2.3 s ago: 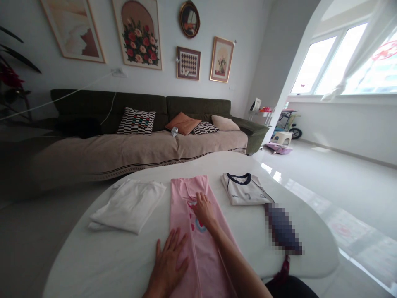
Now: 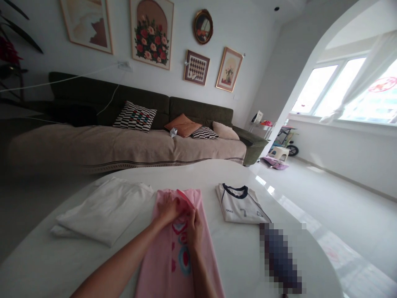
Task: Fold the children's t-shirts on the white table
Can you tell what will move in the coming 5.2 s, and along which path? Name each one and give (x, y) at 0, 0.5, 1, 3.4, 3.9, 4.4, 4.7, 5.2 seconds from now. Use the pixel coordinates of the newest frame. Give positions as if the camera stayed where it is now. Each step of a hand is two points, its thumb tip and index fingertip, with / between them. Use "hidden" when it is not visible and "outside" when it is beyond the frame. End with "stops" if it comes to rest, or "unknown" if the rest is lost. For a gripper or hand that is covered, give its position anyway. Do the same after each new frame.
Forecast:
pink t-shirt: (180, 242) (180, 244) (178, 246) (180, 286) (181, 260) (179, 256) stops
left hand: (182, 207)/(177, 201) (186, 203)/(185, 202) (176, 193)/(176, 193) unknown

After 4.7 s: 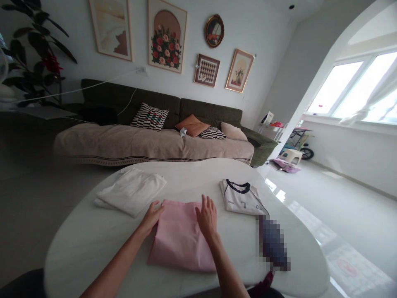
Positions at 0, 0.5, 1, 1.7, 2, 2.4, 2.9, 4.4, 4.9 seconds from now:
pink t-shirt: (183, 235) (185, 234) (185, 236) (184, 236) (184, 235) (184, 235) (184, 236) (195, 227) (180, 228)
left hand: (165, 205)/(161, 202) (156, 251)/(155, 239) (170, 224)/(173, 214) (174, 221)/(172, 208) (169, 219)/(167, 207) (173, 219)/(170, 207) (183, 231)/(181, 212) (162, 233)/(157, 251) (186, 283)/(184, 283)

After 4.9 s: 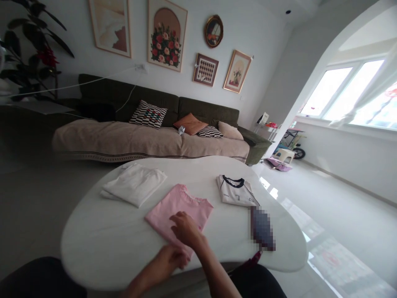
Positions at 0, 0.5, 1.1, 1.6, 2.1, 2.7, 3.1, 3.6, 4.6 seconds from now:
pink t-shirt: (181, 215) (189, 223) (197, 227) (238, 194) (239, 188) stops
white t-shirt with pink print: (135, 183) (135, 183) (135, 183) (135, 183) (135, 183) (141, 180) (148, 174) (164, 219) (178, 241)
left hand: (188, 257)/(187, 258) (159, 237)/(162, 228) (172, 222)/(172, 218) (217, 191)/(217, 186) unknown
right hand: (174, 226)/(171, 221) (216, 231)/(213, 232) (219, 226)/(216, 232) (254, 199)/(250, 200) (243, 193)/(245, 186) (220, 209)/(218, 203) (204, 223)/(203, 214) (187, 243)/(184, 238) (231, 236)/(222, 223)

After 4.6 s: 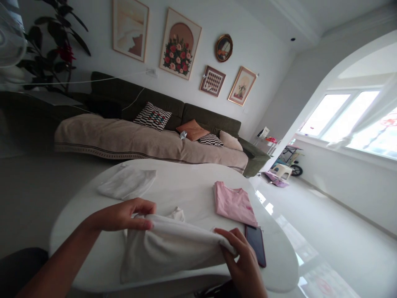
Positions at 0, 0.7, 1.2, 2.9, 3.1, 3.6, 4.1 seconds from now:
white t-shirt with pink print: (171, 246) (173, 230) (177, 209) (182, 188) (180, 211) (178, 216) (177, 217)
left hand: (152, 227)/(147, 225) (159, 186)/(155, 190) (144, 169)/(140, 169) (138, 184)/(140, 182) (132, 223)/(134, 223) (127, 231)/(126, 230) (120, 237)/(122, 233)
right hand: (223, 246)/(215, 232) (235, 231)/(236, 230) (249, 193)/(246, 196) unknown

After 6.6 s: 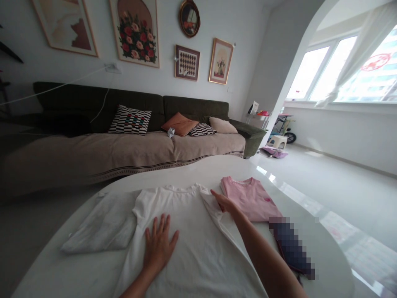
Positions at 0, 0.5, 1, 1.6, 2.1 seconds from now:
white t-shirt with pink print: (185, 244) (190, 244) (191, 244) (185, 236) (181, 235)

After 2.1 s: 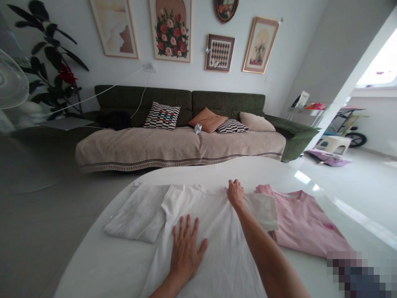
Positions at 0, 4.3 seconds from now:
white t-shirt with pink print: (208, 242) outside

